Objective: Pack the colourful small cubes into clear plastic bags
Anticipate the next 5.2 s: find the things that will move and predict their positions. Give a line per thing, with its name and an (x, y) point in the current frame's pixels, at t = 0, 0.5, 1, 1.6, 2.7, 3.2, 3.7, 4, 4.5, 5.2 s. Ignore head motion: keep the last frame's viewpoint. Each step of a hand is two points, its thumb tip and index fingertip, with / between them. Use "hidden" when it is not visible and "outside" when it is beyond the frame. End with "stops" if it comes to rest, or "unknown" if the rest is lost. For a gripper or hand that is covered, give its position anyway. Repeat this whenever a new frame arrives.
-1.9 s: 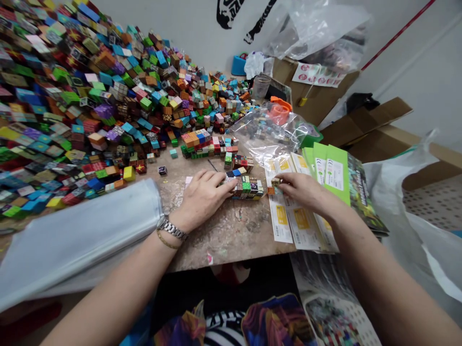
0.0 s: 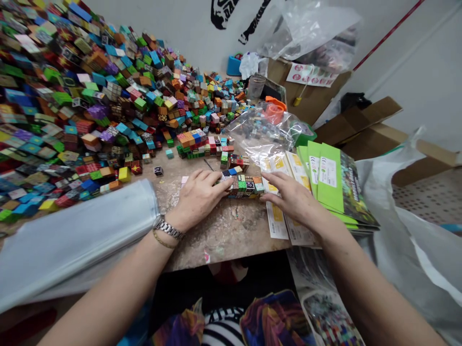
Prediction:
long block of joined colourful cubes: (230, 185) (230, 185) (231, 185) (230, 186) (226, 184) (231, 187) (227, 186) (226, 187) (224, 187) (219, 190)
small cube cluster, blue and black: (232, 171) (232, 171) (232, 171) (232, 171) (232, 171) (232, 171) (231, 172) (228, 171) (224, 166) (201, 178)
left hand: (226, 190)/(232, 180) (227, 190)/(232, 181) (228, 191)/(232, 181) (227, 195)/(232, 177) (236, 192)/(236, 178) (221, 194)/(218, 178) (212, 194)/(210, 177) (211, 192)/(212, 178) (201, 178)/(201, 167) (184, 164)/(196, 167)
right hand: (262, 195)/(258, 176) (258, 194)/(253, 174) (249, 195)/(243, 177) (248, 200)/(243, 178) (242, 196)/(241, 180) (251, 171)/(246, 172) (238, 174)/(227, 172) (233, 175)/(223, 175) (228, 172)/(226, 171) (206, 182)/(207, 179)

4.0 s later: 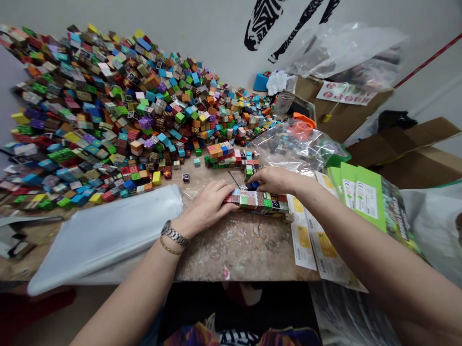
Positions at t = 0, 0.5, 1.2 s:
small cube cluster, blue and black: (253, 185) (250, 179) (230, 190)
left hand: (237, 204)/(238, 190) (229, 189)/(228, 179) (215, 175)/(224, 177)
right hand: (257, 189)/(247, 187) (253, 185)/(251, 184) (234, 195)/(233, 191)

